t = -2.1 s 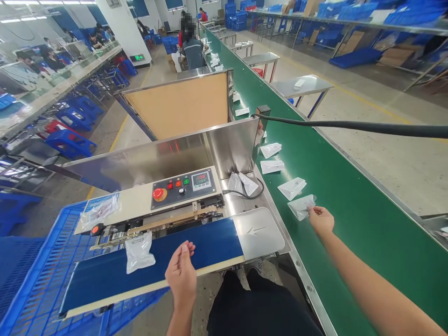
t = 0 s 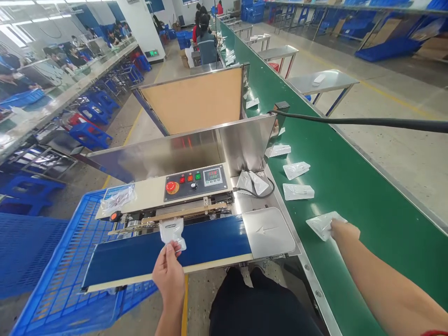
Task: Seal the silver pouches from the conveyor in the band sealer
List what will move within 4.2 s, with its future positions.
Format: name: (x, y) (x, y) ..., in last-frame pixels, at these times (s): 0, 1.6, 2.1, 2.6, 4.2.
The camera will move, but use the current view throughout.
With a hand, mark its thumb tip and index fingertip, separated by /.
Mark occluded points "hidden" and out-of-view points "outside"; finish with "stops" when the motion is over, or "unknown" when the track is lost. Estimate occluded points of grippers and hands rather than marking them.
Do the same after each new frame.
silver pouch: hidden (205, 229) (168, 235) (168, 235) hidden
silver pouch: (298, 191) (298, 191) (314, 211) (254, 229) (171, 233)
silver pouch: (296, 170) (296, 170) (296, 170) (296, 170) (330, 224)
left hand: (170, 245)/(174, 242) (192, 228)/(192, 226) (191, 238)/(194, 235) (246, 223)/(252, 225) (182, 236)/(186, 234)

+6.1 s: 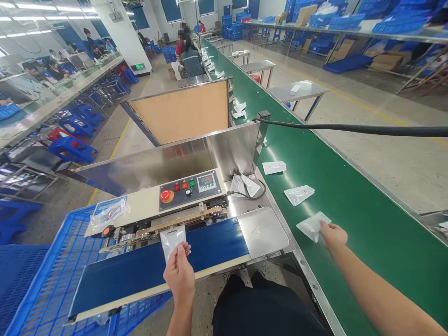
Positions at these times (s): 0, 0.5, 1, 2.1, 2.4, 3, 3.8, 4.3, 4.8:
silver pouch: (173, 243) (133, 262) (133, 262) hidden hidden hidden hidden hidden hidden
silver pouch: hidden (251, 224) (239, 225) (164, 247) (164, 247) (164, 247) hidden hidden hidden
silver pouch: (299, 194) (299, 194) (299, 194) (312, 215) (275, 201) (246, 233) (201, 236) (165, 245) (165, 245)
silver pouch: (274, 167) (274, 167) (274, 167) (274, 167) (274, 167) (274, 167) (274, 167) (303, 201) (245, 224)
left hand: (182, 245)/(185, 243) (245, 223)/(249, 225) (230, 219)/(233, 229) (192, 247)/(192, 243) (238, 229)/(237, 222) (238, 225)/(244, 228) (190, 236)/(190, 234) (199, 239)/(200, 236) (239, 223)/(245, 227)

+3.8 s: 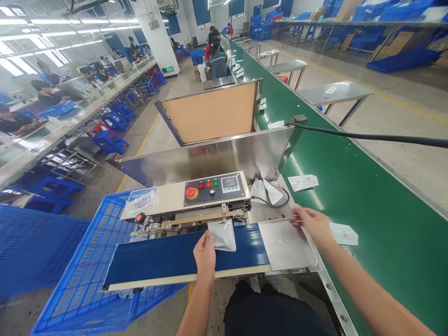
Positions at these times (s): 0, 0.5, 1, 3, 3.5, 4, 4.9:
silver pouch: (222, 235) (189, 238) (189, 238) hidden hidden hidden hidden
silver pouch: (343, 234) (344, 218) (289, 235) (152, 247) (152, 247) hidden hidden
silver pouch: (303, 182) (303, 182) (303, 182) (284, 231) (260, 231) (262, 235) (247, 232)
left hand: (210, 233)/(209, 231) (220, 238)/(221, 235) (263, 229)/(268, 234) (273, 230)/(276, 232) (251, 220)/(254, 227) (254, 224)/(252, 236) (239, 221)/(241, 231)
right hand: (296, 208)/(295, 215) (346, 218)/(347, 223) (279, 230)/(273, 227) (290, 229)/(284, 228) (270, 216)/(278, 219) (273, 221)/(289, 228) (254, 218)/(272, 224)

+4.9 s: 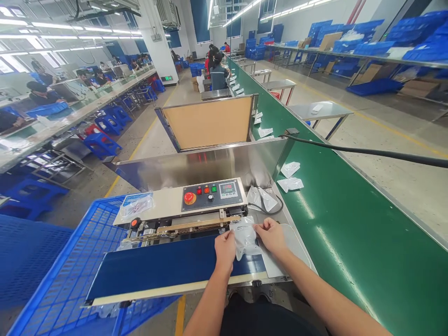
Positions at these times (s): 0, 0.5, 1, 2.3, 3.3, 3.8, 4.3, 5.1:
silver pouch: (244, 237) (208, 245) (208, 245) hidden hidden hidden hidden hidden
silver pouch: (268, 200) (266, 199) (269, 199) (242, 236) (169, 249) (169, 249) (169, 249) hidden
silver pouch: (254, 198) (254, 198) (254, 198) (254, 198) (265, 206) (267, 248) (250, 234) (194, 241)
silver pouch: (290, 169) (290, 169) (290, 169) (290, 169) (290, 169) (290, 169) (290, 169) (331, 231)
left hand: (236, 227)/(238, 238) (194, 250)/(192, 249) (239, 243)/(239, 236) (234, 229)/(236, 238) (235, 251)/(236, 244) (257, 241)/(261, 251) (240, 228)/(242, 239) (200, 256)/(198, 252)
right hand: (251, 224)/(268, 230) (262, 194)/(265, 195) (273, 202)/(275, 211) (247, 227)/(250, 233) (271, 210)/(271, 208) (276, 242)/(271, 247) (256, 223)/(261, 234) (334, 224)/(336, 230)

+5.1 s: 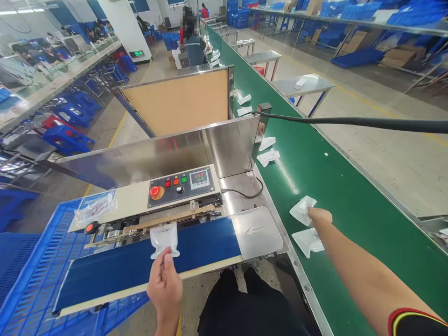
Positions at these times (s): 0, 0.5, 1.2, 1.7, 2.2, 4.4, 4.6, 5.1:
silver pouch: (303, 210) (243, 222) (226, 226) (192, 235) (192, 235) hidden hidden hidden
silver pouch: (308, 241) (308, 241) (308, 241) (308, 241) hidden (133, 257) stops
silver pouch: (267, 157) (267, 157) (267, 157) (267, 157) (267, 157) (295, 206) (285, 198) (239, 238)
left hand: (169, 256)/(170, 250) (242, 223)/(244, 215) (216, 217)/(219, 225) (174, 233)/(176, 232) (196, 235)/(199, 232) (166, 261)/(169, 256) (204, 245)/(206, 240) (229, 231)/(235, 235)
right hand: (308, 202)/(310, 207) (255, 223)/(254, 223) (231, 214)/(236, 220) (268, 215)/(268, 217) unknown

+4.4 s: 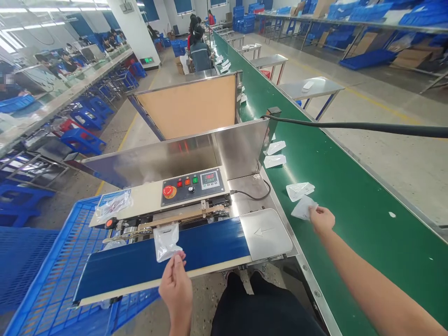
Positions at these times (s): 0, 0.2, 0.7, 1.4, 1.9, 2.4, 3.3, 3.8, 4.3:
silver pouch: (304, 208) (295, 200) (250, 236) (215, 230) (177, 238) (177, 238) (177, 238) hidden hidden
silver pouch: (300, 190) (300, 190) (300, 190) (300, 190) (284, 206) (270, 219) (233, 227) (199, 235) (163, 243)
silver pouch: (274, 161) (274, 161) (274, 161) (274, 161) (274, 161) (274, 161) (274, 161) (274, 161) (300, 206)
left hand: (178, 256)/(180, 252) (215, 242)/(216, 238) (239, 229)/(245, 234) (205, 222)/(207, 224) (161, 257)/(162, 253) (243, 232)/(243, 224) (228, 216)/(229, 219) (190, 228)/(193, 229) (182, 250)/(184, 246)
right hand: (309, 201)/(312, 206) (299, 202)/(301, 205) (256, 230)/(252, 232) (227, 218)/(228, 222) unknown

